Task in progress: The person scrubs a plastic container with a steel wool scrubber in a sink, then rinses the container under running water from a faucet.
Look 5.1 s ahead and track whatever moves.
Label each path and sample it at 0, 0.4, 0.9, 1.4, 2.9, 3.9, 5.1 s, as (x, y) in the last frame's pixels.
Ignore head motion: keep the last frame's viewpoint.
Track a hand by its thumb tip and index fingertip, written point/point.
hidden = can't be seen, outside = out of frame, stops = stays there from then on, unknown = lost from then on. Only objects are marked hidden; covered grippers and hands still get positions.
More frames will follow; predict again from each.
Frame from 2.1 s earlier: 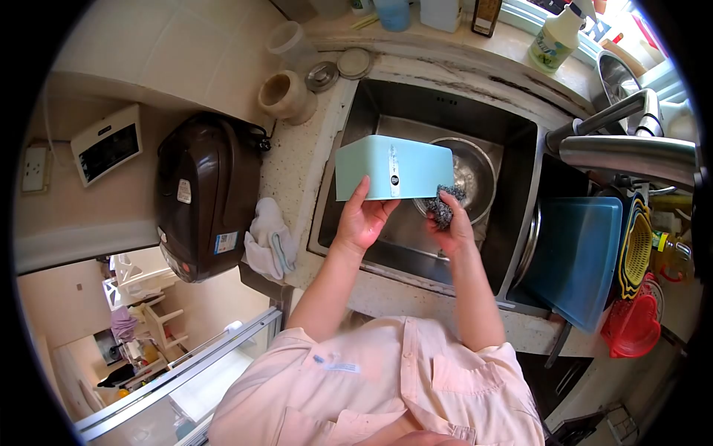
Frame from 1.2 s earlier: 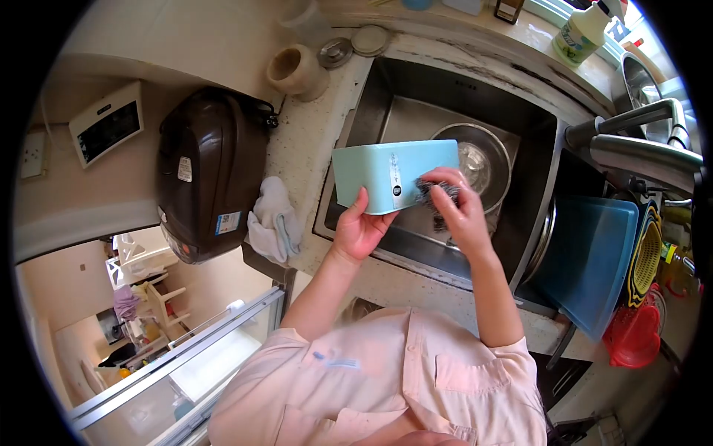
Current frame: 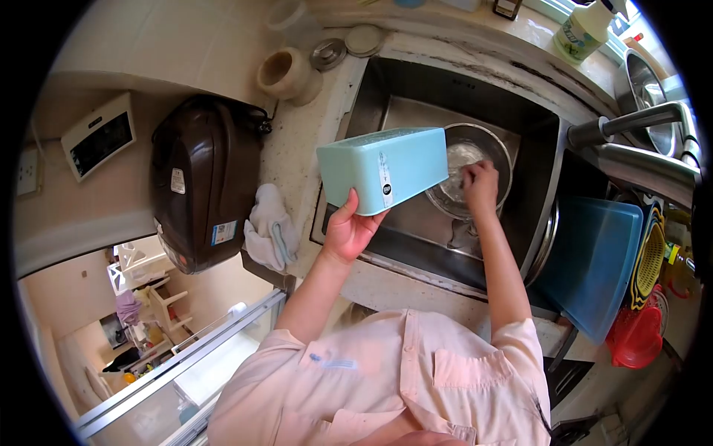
light teal plastic container: (383, 168) (393, 177) (385, 171) (381, 172) (409, 181) (415, 173) (413, 191)
steel wool scrubber: (465, 178) (483, 172) (450, 177) (445, 187) (477, 159) (461, 194) hidden
left hand: (349, 189)/(368, 174) (351, 182)/(371, 173) (356, 188)/(372, 174) (377, 175)/(392, 170) (400, 185)/(403, 174) (392, 215)/(410, 194) (406, 212)/(403, 195)
right hand: (467, 175)/(467, 168) (475, 169)/(486, 162) (446, 179)/(454, 178) (438, 191)/(448, 177) (476, 166)/(483, 149) (460, 175)/(440, 173) (439, 139)/(443, 130)

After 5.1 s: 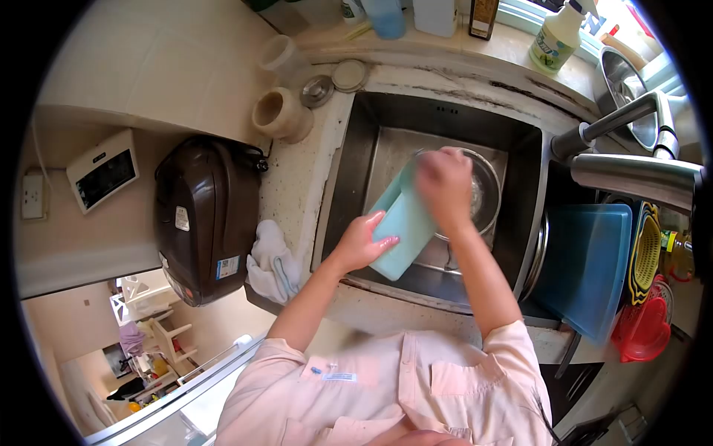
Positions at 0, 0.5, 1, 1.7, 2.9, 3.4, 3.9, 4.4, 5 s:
light teal plastic container: (403, 220) (427, 226) (406, 215) (392, 214) (387, 176) (358, 185) (337, 186) (311, 193) (354, 199)
steel wool scrubber: hidden (459, 173) (450, 177) (412, 195) (434, 211) (464, 208) (486, 210) (483, 221) (480, 234)
round stainless steel basin: (463, 192) (463, 192) (463, 192) (463, 192) (463, 192) (463, 192) (447, 187) (442, 191) (433, 228)
left hand: (398, 240)/(394, 224) (397, 252)/(404, 231) (392, 228)/(393, 212) (388, 224)/(390, 219) (363, 226)/(352, 207) (330, 240)/(333, 226) (307, 246)/(315, 231) (288, 259)/(299, 240) (325, 256)/(326, 235)
right hand: (424, 168)/(427, 159) (463, 171)/(453, 174) (448, 174)/(457, 163) (410, 202)/(417, 184) (431, 206)/(435, 206) (461, 217)/(474, 204) (477, 216)/(486, 207) (489, 222)/(490, 213) (470, 237)/(481, 230)

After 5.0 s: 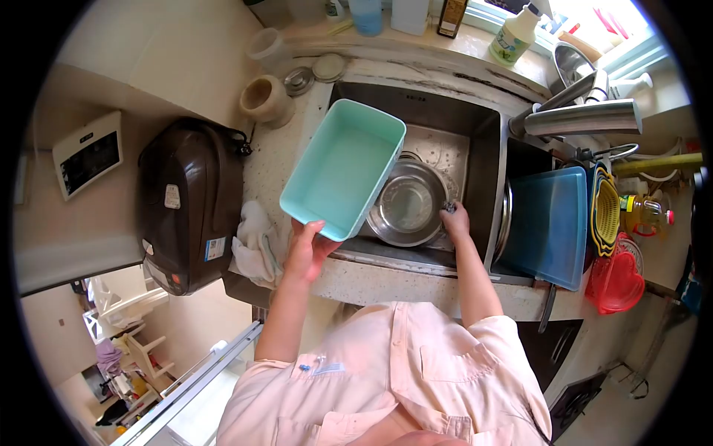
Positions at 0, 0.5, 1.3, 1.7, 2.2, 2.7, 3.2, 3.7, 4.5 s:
light teal plastic container: (343, 168) (415, 167) (423, 180) (420, 170) (410, 168) (406, 170) (398, 167) (401, 151) (415, 113)
round stainless steel basin: (407, 202) (419, 216) (419, 216) (419, 216) (412, 216) (434, 161) stops
metal faucet lever: hidden (566, 138) (553, 137) (562, 141) (579, 149) stops
left hand: (320, 220)/(316, 204) (394, 201)/(375, 188) (406, 201)/(364, 193) (402, 194)/(362, 179) (387, 198)/(361, 181) (385, 194)/(349, 174) (401, 192)/(340, 170) (403, 148)/(345, 132) (425, 154)/(376, 120)
right hand: (441, 210)/(450, 204) (554, 156)/(573, 145) (554, 150)/(558, 141) (541, 132)/(543, 133) (442, 202)/(446, 207) (444, 160)/(451, 150) (437, 159)/(438, 164) (429, 178)/(436, 168) (491, 157)/(507, 142)

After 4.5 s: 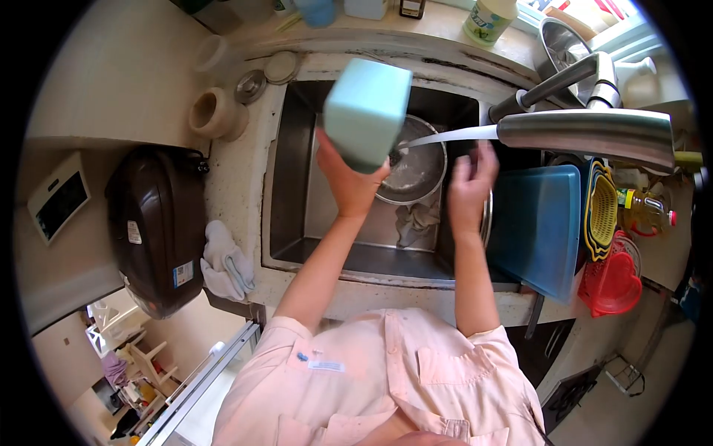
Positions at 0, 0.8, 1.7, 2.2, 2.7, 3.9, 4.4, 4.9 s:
light teal plastic container: (368, 114) (322, 158) (325, 176) (346, 151) (290, 138) (277, 297) (281, 298) (284, 291)
left hand: (384, 160)/(321, 129) (350, 213)/(287, 191) (356, 234)/(299, 208) (349, 201)/(298, 170) (325, 197)/(250, 176) (316, 325)/(272, 314) (316, 322)/(305, 316) (322, 318)/(308, 305)
right hand: (463, 159)/(484, 140) (372, 204)/(384, 187) (383, 176)/(380, 178) (391, 167)/(387, 151) (410, 168)/(411, 149) (321, 317)/(306, 309) (323, 292)/(311, 281) (317, 298)/(306, 289)

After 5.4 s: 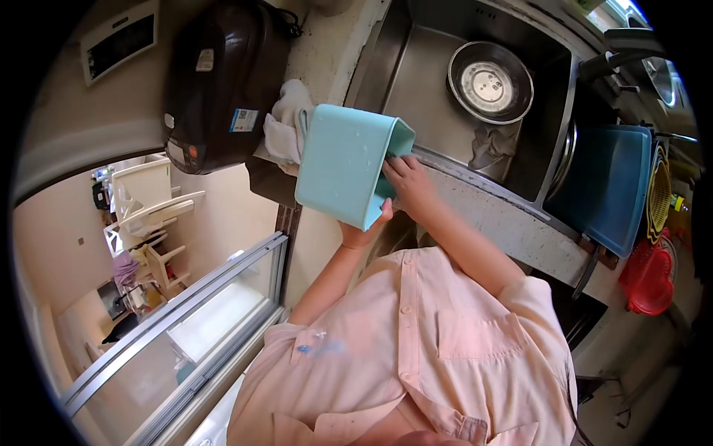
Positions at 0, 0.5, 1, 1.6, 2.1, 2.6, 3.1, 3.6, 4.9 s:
light teal plastic container: (352, 164) (350, 161) (352, 160) (352, 165) (352, 167) (349, 170) (352, 169) (352, 169) (381, 148)
steel wool scrubber: hidden hidden (421, 148) (404, 158) (404, 162) (387, 180) (411, 170) (412, 161) (396, 183)
left hand: (385, 205)/(373, 188) (385, 205)/(371, 187) (387, 202)/(376, 187) (385, 206)/(377, 194) (384, 206)/(378, 196) (382, 208)/(372, 190) (385, 204)/(381, 190) (382, 207)/(375, 193) (383, 153)/(326, 114)
right hand: (392, 183)/(383, 165) (383, 169)/(373, 155) (430, 164)/(418, 153) (413, 175)/(413, 168) (413, 175)/(403, 164) (395, 191)/(387, 187) (422, 189)/(415, 182) (413, 184)/(414, 177) (405, 200)/(394, 191)

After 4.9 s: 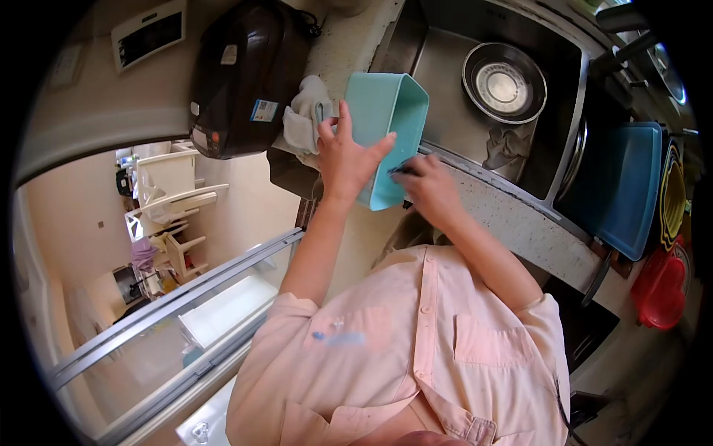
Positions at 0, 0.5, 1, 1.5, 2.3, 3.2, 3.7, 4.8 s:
light teal plastic container: (387, 136) (394, 136) (394, 138) (396, 141) (359, 169) (353, 147) (348, 144) (346, 141)
steel wool scrubber: (402, 172) (402, 152) (402, 136) (401, 122) (352, 196) (394, 167) (380, 153) (391, 175)
left hand: (388, 141)/(336, 105) (401, 150)/(354, 106) (401, 152)/(356, 105) (395, 167)/(359, 111) (345, 180)/(328, 141) (362, 133)/(335, 103) (361, 130)/(331, 102) (355, 127)/(329, 98)
right hand: (410, 188)/(400, 179) (387, 160)/(384, 152) (380, 149)/(381, 139) (383, 137)/(385, 129) (353, 204)/(345, 198) (396, 176)/(389, 168) (384, 171)/(380, 167) (396, 186)/(393, 184)

